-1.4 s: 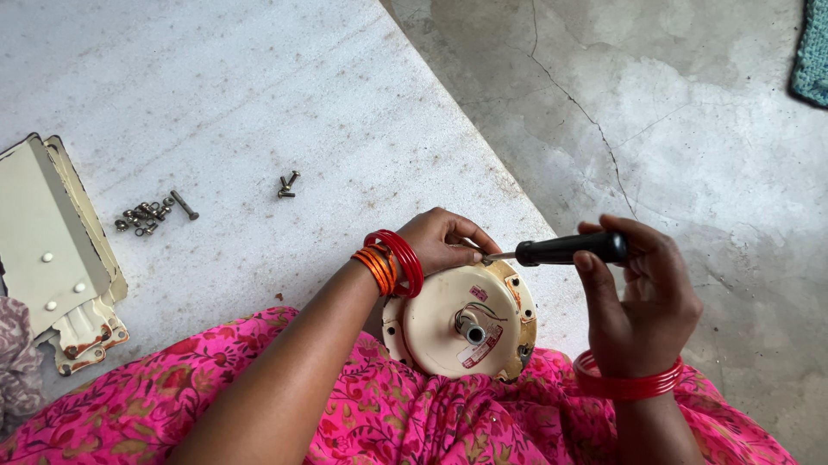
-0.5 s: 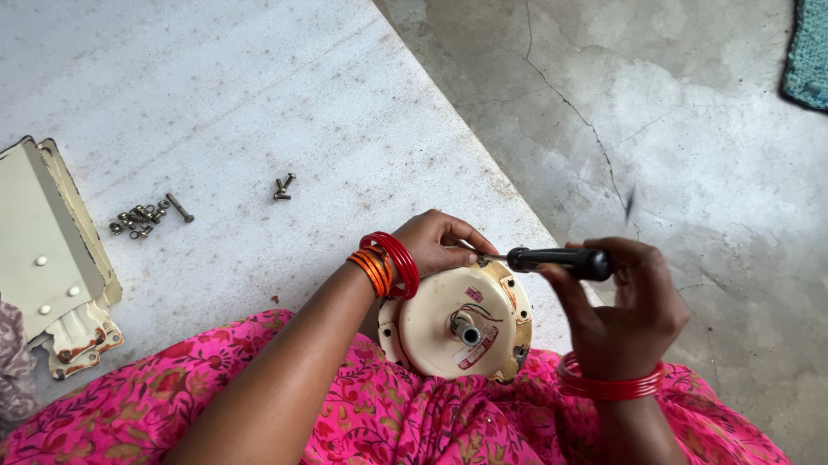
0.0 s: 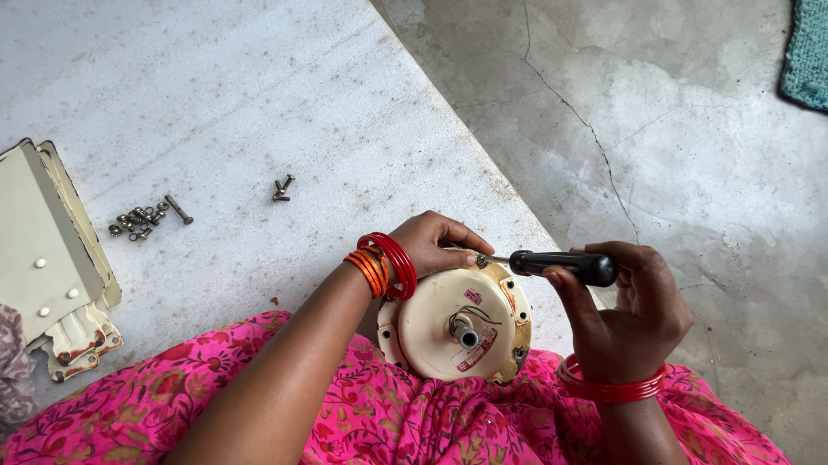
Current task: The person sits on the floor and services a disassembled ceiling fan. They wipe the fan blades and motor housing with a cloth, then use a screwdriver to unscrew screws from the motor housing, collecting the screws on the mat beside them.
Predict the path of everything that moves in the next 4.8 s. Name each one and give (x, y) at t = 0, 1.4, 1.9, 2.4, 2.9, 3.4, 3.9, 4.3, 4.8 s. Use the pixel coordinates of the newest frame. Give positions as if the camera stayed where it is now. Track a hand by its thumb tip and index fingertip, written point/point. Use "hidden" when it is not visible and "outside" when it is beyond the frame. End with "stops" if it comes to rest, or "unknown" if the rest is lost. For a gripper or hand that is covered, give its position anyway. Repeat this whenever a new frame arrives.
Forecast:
black-handled screwdriver: (551, 264) (550, 266) (541, 256) (539, 260) (525, 253) (524, 253) (530, 254) (544, 252) (544, 253)
right hand: (555, 267)/(599, 247) (553, 267)/(597, 246) (557, 259)/(570, 218) (530, 259)/(561, 231) (524, 257)/(537, 220) (509, 255)/(540, 230) (513, 247)/(555, 231) (545, 253)/(582, 223) (544, 252)/(583, 218)

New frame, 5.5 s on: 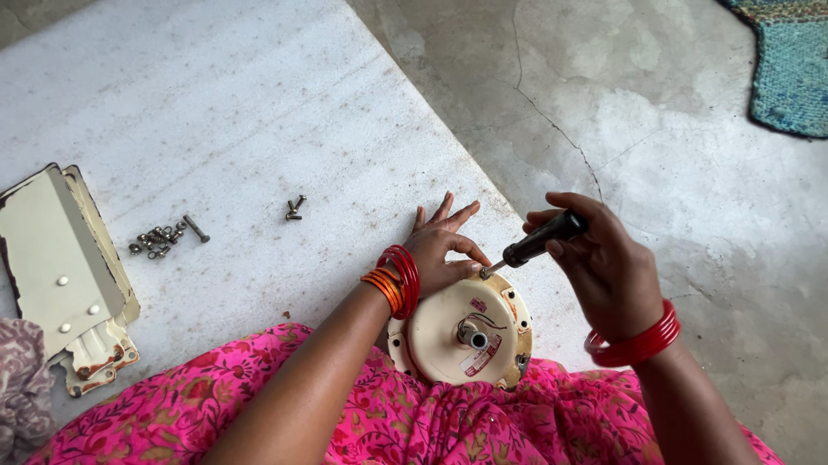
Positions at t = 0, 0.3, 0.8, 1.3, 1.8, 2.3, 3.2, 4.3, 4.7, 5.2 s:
black-handled screwdriver: (537, 242) (525, 252) (531, 252) (544, 244) (541, 249) (539, 250) (531, 251) (529, 258) (526, 251) (533, 250)
right hand: (555, 243)/(556, 197) (532, 255)/(539, 221) (527, 243)/(564, 225) (557, 244)/(568, 203) (550, 251)/(557, 211) (549, 254)/(556, 214) (534, 255)/(543, 226) (517, 239)/(556, 249) (530, 256)/(528, 223) (543, 252)/(539, 226)

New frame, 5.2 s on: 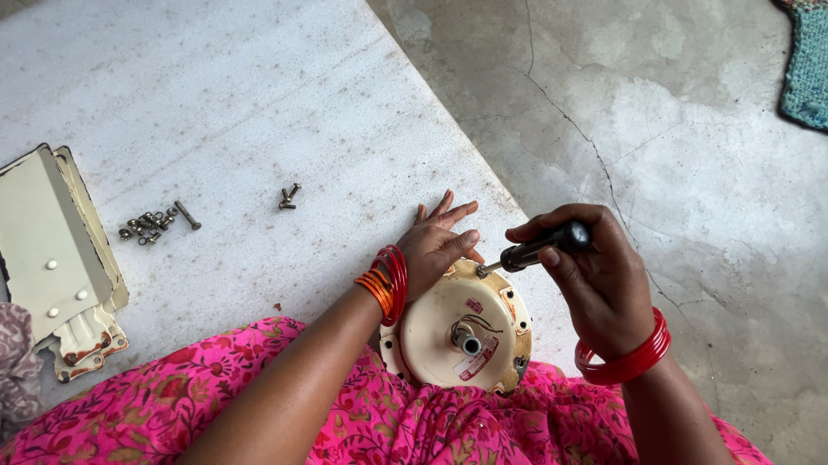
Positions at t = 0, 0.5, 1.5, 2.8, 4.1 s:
right hand: (547, 250)/(545, 223) (543, 251)/(541, 224) (532, 256)/(536, 220) (502, 232)/(552, 236) (517, 261)/(529, 221)

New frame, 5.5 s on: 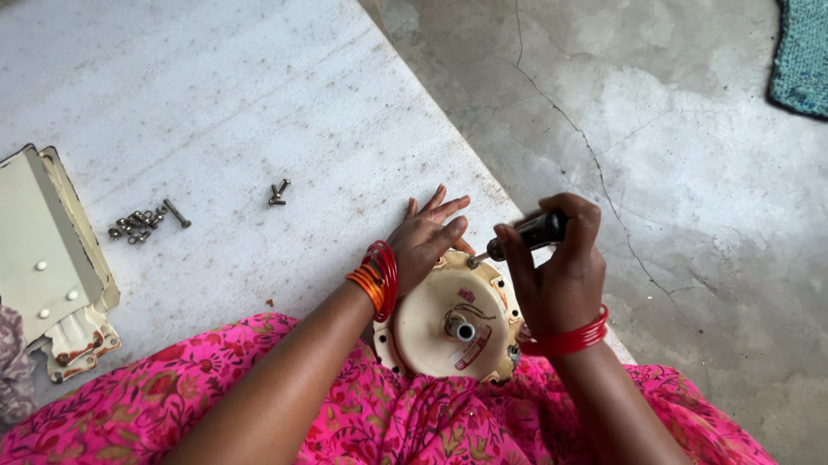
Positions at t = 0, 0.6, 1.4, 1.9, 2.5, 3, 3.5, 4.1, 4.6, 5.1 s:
black-handled screwdriver: (521, 236) (524, 236) (519, 239) (519, 229) (543, 235) (528, 245) (513, 250) (502, 234) (515, 231) (523, 235)
left hand: (463, 225)/(471, 251) (464, 225)/(472, 252) (465, 226)/(472, 253) (465, 222)/(474, 227) (462, 224)/(471, 253) (463, 225)/(473, 253) (466, 223)/(477, 236) (457, 218)/(469, 248) stops
right hand: (503, 226)/(548, 204) (523, 243)/(537, 204) (516, 248)/(528, 208) (508, 226)/(539, 192) (533, 209)/(593, 209) (510, 249)/(545, 217) (507, 261)/(524, 225) (483, 242)/(514, 206) (490, 226)/(542, 202) (498, 219)/(563, 215)

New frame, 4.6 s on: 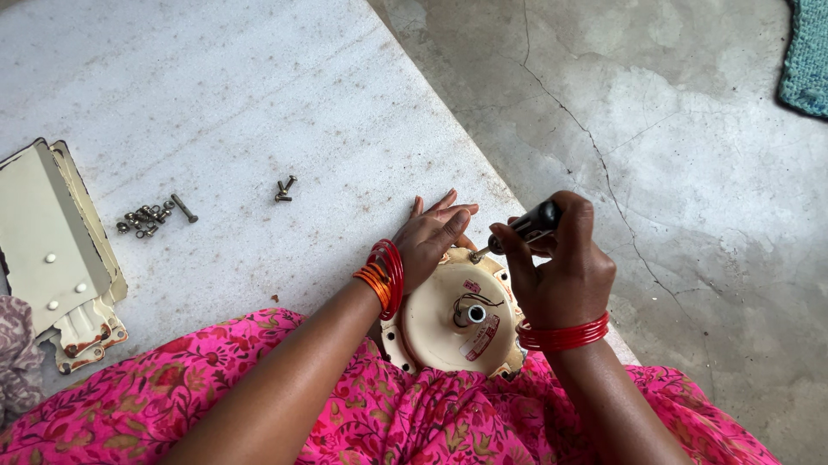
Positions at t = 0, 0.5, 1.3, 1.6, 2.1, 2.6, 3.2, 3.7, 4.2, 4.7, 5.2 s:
black-handled screwdriver: (520, 230) (528, 234) (565, 248) (570, 261) (563, 275) (547, 276) (546, 263) (544, 258) (546, 259) (542, 257) (540, 257)
right hand: (495, 225)/(548, 202) (503, 218)/(569, 214) (566, 251)/(602, 222) (578, 267)/(618, 245) (563, 285)/(604, 269) (545, 282)/(582, 268) (542, 268)/(578, 251) (547, 260)/(577, 243) (551, 264)/(580, 245) (544, 263)/(572, 242) (538, 258)/(578, 244)

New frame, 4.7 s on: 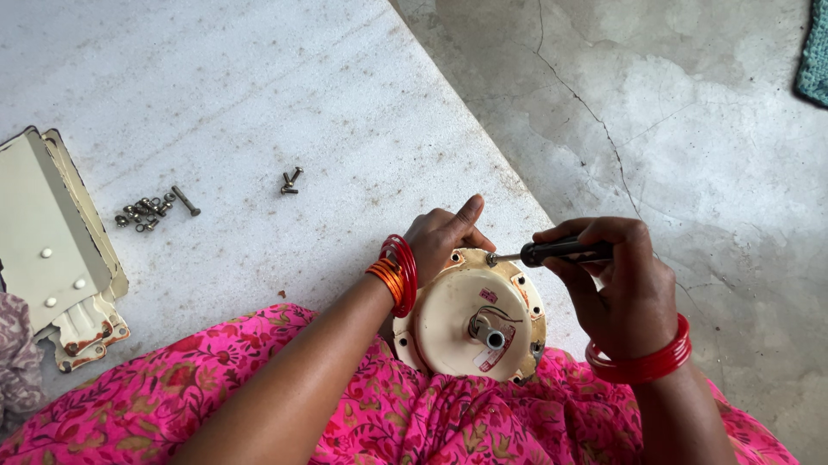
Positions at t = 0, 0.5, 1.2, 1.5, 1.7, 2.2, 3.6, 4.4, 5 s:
black-handled screwdriver: (554, 252) (551, 252) (553, 267) (552, 269) (551, 270) (570, 256) (555, 254) stops
right hand: (555, 257)/(586, 237) (549, 252)/(591, 238) (547, 266)/(599, 260) (546, 267)/(597, 263) (546, 268)/(597, 265) (570, 255)/(612, 235) (560, 262)/(577, 235) (560, 262)/(581, 238) (566, 259)/(587, 237)

